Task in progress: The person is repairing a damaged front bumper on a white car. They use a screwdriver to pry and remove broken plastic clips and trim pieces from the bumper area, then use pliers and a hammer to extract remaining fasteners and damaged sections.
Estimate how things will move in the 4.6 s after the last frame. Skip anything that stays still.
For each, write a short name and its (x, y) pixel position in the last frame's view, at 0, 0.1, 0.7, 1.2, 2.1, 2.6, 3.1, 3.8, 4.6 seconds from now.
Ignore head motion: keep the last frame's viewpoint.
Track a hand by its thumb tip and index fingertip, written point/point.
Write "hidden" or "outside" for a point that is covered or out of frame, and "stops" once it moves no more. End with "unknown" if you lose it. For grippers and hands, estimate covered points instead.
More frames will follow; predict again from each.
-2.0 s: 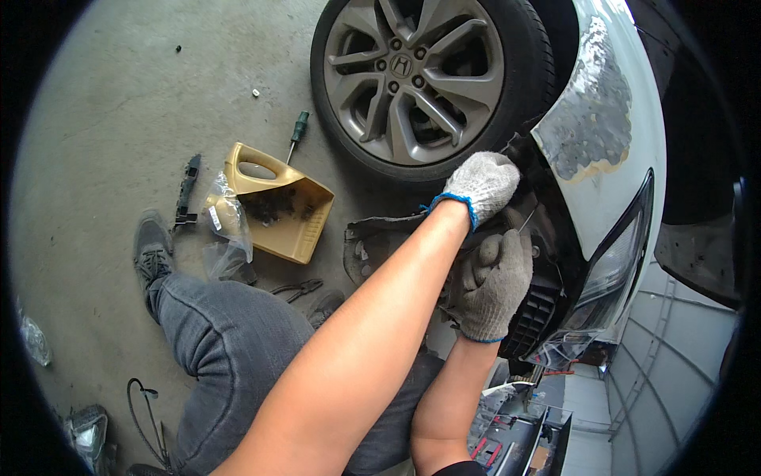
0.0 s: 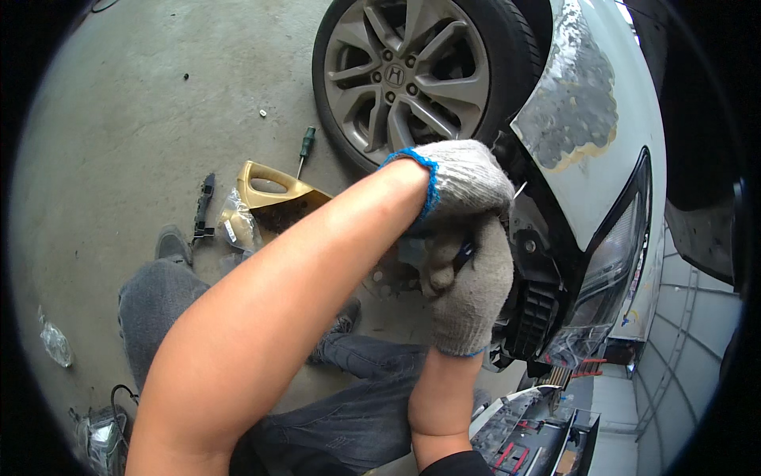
blue-handled screwdriver: (485, 231) (485, 229) (505, 207) (540, 191) (549, 206) (529, 207) (531, 214) (521, 222) (515, 228)
black plastic fender liner: (404, 256) (404, 256) (408, 232) (411, 217) (425, 201) (427, 201) (429, 198) stops
left hand: (507, 215)/(495, 209) (511, 202)/(496, 204) (525, 197)/(512, 204) (498, 218)/(493, 220) (514, 171)/(518, 175) (514, 188)/(523, 175) (516, 196)/(524, 181) stops
right hand: (483, 214)/(464, 203) (500, 200)/(478, 201) (481, 216)/(507, 205) (538, 196)/(559, 178) (544, 211)/(553, 193) (526, 220)/(532, 197) (521, 228)/(526, 206) (514, 228)/(514, 208) (511, 225)/(510, 205)

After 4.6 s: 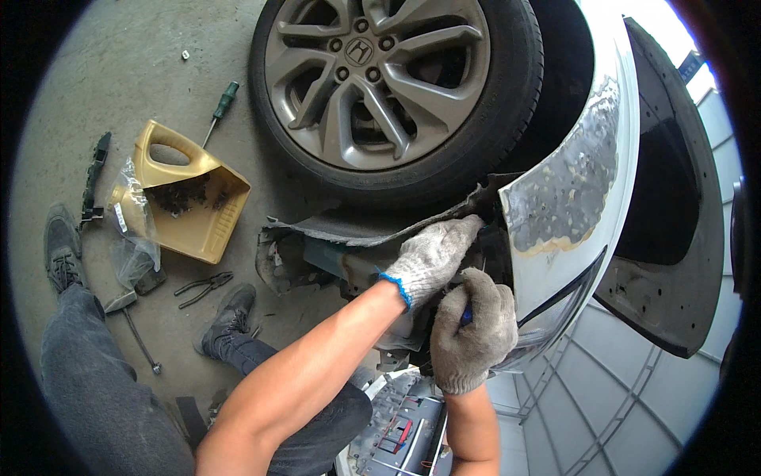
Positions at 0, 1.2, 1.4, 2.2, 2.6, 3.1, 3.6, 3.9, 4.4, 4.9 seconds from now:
blue-handled screwdriver: (466, 297) (470, 306) (472, 306) (475, 296) (479, 300) (504, 299) (512, 298) stops
left hand: (463, 237)/(470, 222) (475, 221)/(469, 230) (473, 218)/(465, 234) (472, 218)/(469, 235) (473, 216)/(468, 234) (476, 221)/(471, 232) (475, 221)/(471, 232) (470, 227)/(470, 226) (476, 220)/(472, 231) (475, 219)/(470, 235)
right hand: (461, 290)/(467, 274) (450, 287)/(471, 268) (456, 289)/(472, 271) (463, 293)/(471, 277) (463, 290)/(475, 273) (496, 293)/(496, 279) (503, 291)/(500, 277) stops

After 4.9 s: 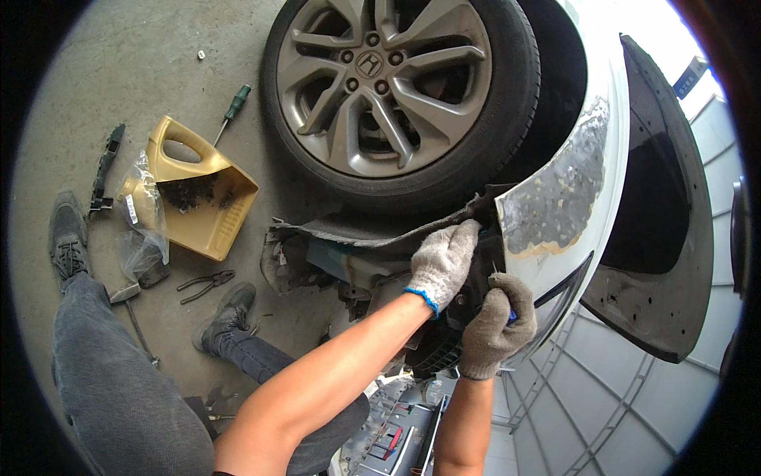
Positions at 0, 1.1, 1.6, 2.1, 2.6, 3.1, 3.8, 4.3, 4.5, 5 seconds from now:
blue-handled screwdriver: (504, 297) (478, 301) (470, 301) (464, 297) (459, 285) (467, 296) (481, 334) (440, 343) (422, 346) (377, 352)
black plastic fender liner: (378, 232) (375, 233) (374, 234) (373, 233) (374, 232) (373, 233) (379, 245) (391, 241) (365, 254) (412, 260)
left hand: (473, 224)/(467, 240) (467, 231)/(471, 230) (467, 220)/(469, 236) (464, 229)/(467, 223) (469, 215)/(465, 233) (465, 216)/(463, 230) (483, 229)/(465, 223) (481, 257)/(444, 251) (460, 229)/(444, 213) (474, 207)/(469, 190)
right hand: (498, 292)/(495, 279) (468, 284)/(471, 275) (457, 284)/(469, 274) (458, 286)/(464, 276) (449, 281)/(458, 270) (447, 310)/(452, 292) (483, 344)/(493, 330) (414, 333)/(408, 322) (369, 317)/(361, 308) (366, 346)/(360, 333)

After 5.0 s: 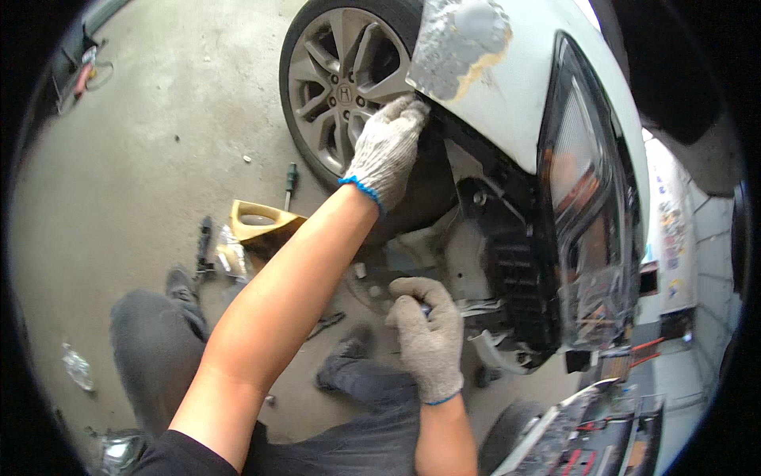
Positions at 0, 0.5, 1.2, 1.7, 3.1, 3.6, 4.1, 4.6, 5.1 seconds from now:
blue-handled screwdriver: (423, 309) (423, 315) (418, 307) (398, 294) (392, 192) (413, 123) (404, 117) stops
black plastic fender liner: (422, 196) (414, 198) (406, 201) (405, 193) (371, 207) (437, 195) (437, 193) (434, 191) (431, 196)
left hand: (421, 109)/(428, 106) (408, 134)/(415, 125) (398, 107)/(411, 100) (393, 128)/(413, 106) (380, 158)/(374, 148) (407, 124)/(417, 117) (406, 115)/(416, 110) (400, 116)/(417, 112) (401, 110)/(415, 101)
right hand: (401, 300)/(396, 288) (410, 307)/(393, 300) (405, 302)/(389, 292) (411, 298)/(395, 283) (397, 194)/(376, 190) (404, 131)/(386, 120) (398, 124)/(378, 116) (390, 123)/(380, 118) (390, 124)/(380, 117)

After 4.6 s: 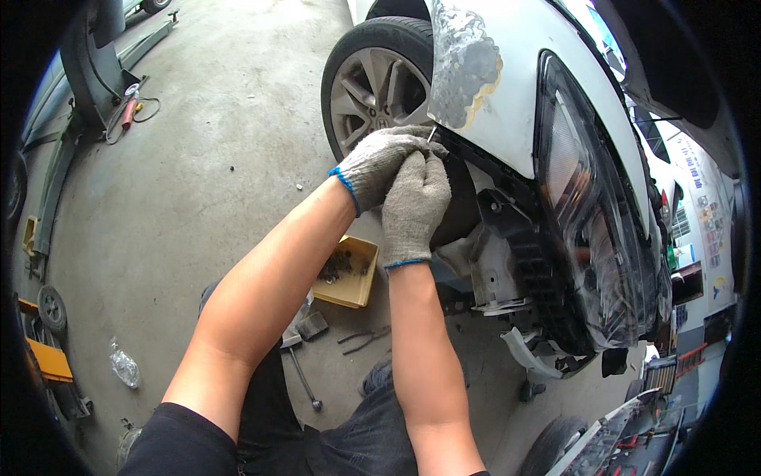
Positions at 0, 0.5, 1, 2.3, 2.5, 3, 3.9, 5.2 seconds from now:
blue-handled screwdriver: (428, 143) (428, 144) (427, 142) (430, 143) (431, 140) (431, 141) (427, 167) (433, 179)
left hand: (425, 146)/(440, 140) (425, 141)/(437, 132) (426, 138)/(437, 129) (431, 138)/(438, 134) (428, 137)/(436, 131) (427, 135)/(433, 126) (429, 131)/(432, 137) (441, 151)/(445, 154)
right hand: (417, 152)/(410, 149) (417, 153)/(410, 148) (413, 150)/(407, 143) (417, 151)/(411, 151) (419, 151)/(411, 152) (417, 151)/(410, 157) (418, 166)/(411, 175) (422, 178)/(423, 192)

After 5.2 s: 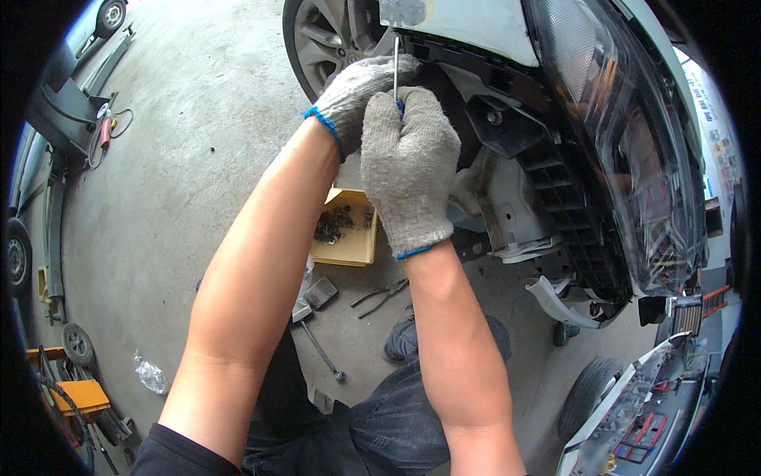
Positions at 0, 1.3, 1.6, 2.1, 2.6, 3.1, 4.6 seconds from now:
blue-handled screwdriver: (397, 95) (399, 110) (452, 147) (439, 127) (430, 169) (434, 193) (415, 197)
black plastic fender liner: (464, 131) (407, 183) (450, 192) (428, 124) (428, 138) (436, 148) (426, 128)
left hand: (408, 64)/(416, 68) (433, 86)/(439, 84) (472, 165)/(472, 167) (470, 162)/(478, 146) (417, 88)/(422, 81) (429, 83)/(408, 67) (385, 46)/(373, 32)
right hand: (380, 95)/(388, 114) (392, 128)/(393, 130) (441, 171)/(438, 163) (428, 153)/(423, 145) (416, 183)/(414, 177) (421, 208)/(415, 200) (415, 213)/(414, 204)

